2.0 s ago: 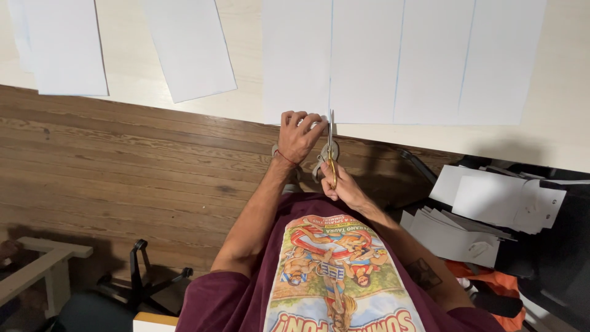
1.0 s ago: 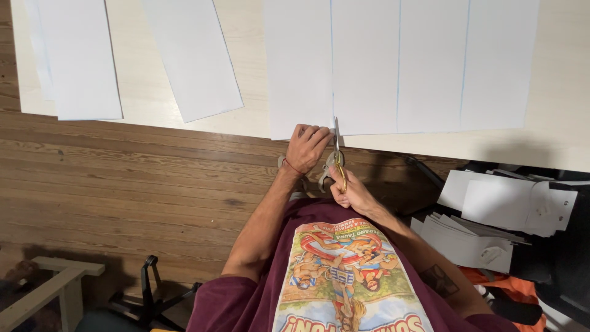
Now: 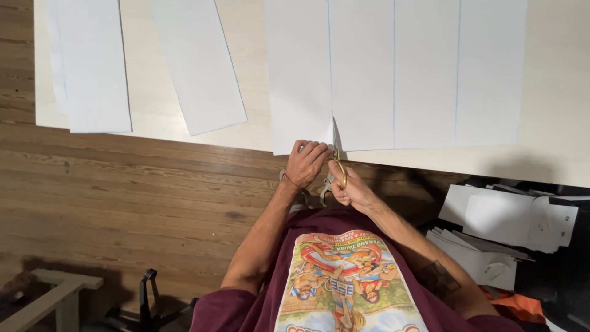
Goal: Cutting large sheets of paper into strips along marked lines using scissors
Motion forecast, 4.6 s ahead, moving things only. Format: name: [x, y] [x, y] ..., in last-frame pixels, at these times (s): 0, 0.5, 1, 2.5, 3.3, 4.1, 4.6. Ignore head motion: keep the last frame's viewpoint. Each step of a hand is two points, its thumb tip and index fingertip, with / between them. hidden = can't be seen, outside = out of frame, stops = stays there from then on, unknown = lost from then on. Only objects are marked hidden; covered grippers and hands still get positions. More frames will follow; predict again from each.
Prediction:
gold-handled scissors: [337, 152] [336, 142] [338, 139] [343, 140] stops
large paper sheet with blue lines: [395, 71] [393, 66] [395, 62] [374, 57] [373, 56] [384, 58] [391, 68]
left hand: [329, 154]/[331, 151] [329, 156]/[327, 154] [333, 158]/[332, 149] [336, 158]/[339, 139] [341, 163]/[341, 141] [341, 164]/[342, 136] [341, 157]/[342, 134]
right hand: [333, 160]/[327, 173] [331, 149]/[323, 165] [336, 148]/[328, 162] [339, 135]/[339, 155] [337, 138]/[337, 155] [335, 142]/[336, 157] [336, 139]/[339, 153]

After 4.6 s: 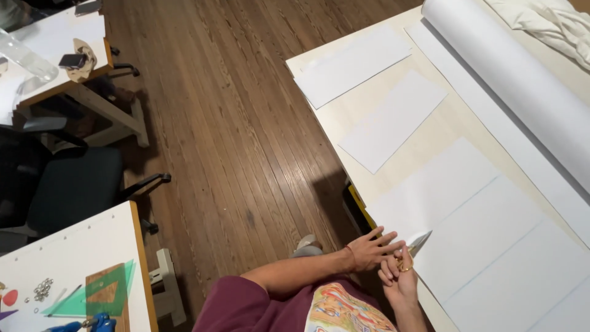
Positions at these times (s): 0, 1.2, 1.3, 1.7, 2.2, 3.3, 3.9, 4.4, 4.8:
gold-handled scissors: [410, 251] [412, 240] [410, 241] [411, 238] [417, 235] [437, 218] [448, 209] [456, 203] [463, 197]
large paper sheet with blue lines: [484, 254] [485, 259] [486, 257] [486, 257] [492, 253] [498, 250] stops
left hand: [385, 264]/[405, 251] [379, 244]/[402, 246] stops
right hand: [405, 245]/[396, 255] [407, 241]/[387, 258] [403, 243]/[381, 244] [403, 241]/[386, 239] [409, 236]/[394, 240] [429, 219]/[416, 225] [440, 209]/[428, 215] [448, 201]/[436, 209] [454, 195]/[442, 202]

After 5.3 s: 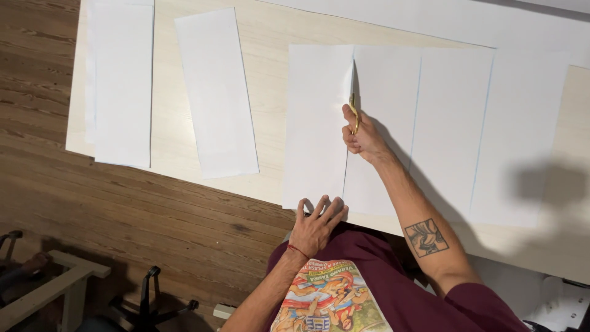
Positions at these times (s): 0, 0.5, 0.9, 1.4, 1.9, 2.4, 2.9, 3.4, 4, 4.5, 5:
gold-handled scissors: [354, 97] [355, 79] [354, 74] [360, 72] [364, 80] [364, 75] [367, 75] [356, 122] [324, 238] [422, 164] [445, 124]
large paper sheet with blue lines: [417, 133] [417, 134] [438, 149] stops
white paper strip: hidden hidden [316, 130] [314, 131] [322, 133] [262, 106] [217, 106] stops
left hand: [328, 224]/[345, 209] [328, 224]/[345, 210] [330, 223]/[345, 209] [332, 219]/[343, 208] [304, 208]/[308, 204] [222, 172]/[225, 174] [221, 179]/[223, 172] [214, 235]/[194, 212] outside outside outside/[244, 318]
right hand: [346, 104]/[344, 118] [346, 84]/[345, 98] [343, 81]/[345, 94] [353, 76]/[352, 92] [374, 80]/[361, 99] [379, 74]/[364, 94] [380, 74]/[365, 94] [361, 131]/[353, 145] [330, 266]/[324, 253] [452, 175]/[391, 157] [458, 105]/[420, 124]

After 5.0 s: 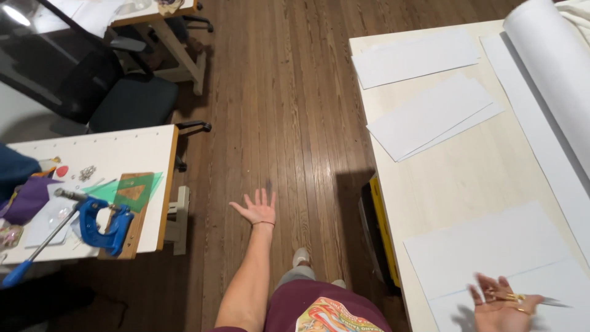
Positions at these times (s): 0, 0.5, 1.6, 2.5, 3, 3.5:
gold-handled scissors: [518, 299] [474, 270] [405, 244] hidden hidden hidden
left hand: [229, 202]/[243, 195] [309, 277]/[300, 268] [383, 229]/[375, 234] [205, 121]/[207, 98] [189, 85]/[187, 63] [240, 25]/[240, 4]
right hand: [545, 300]/[502, 278] [450, 268]/[466, 277] [390, 252]/[389, 263] unknown

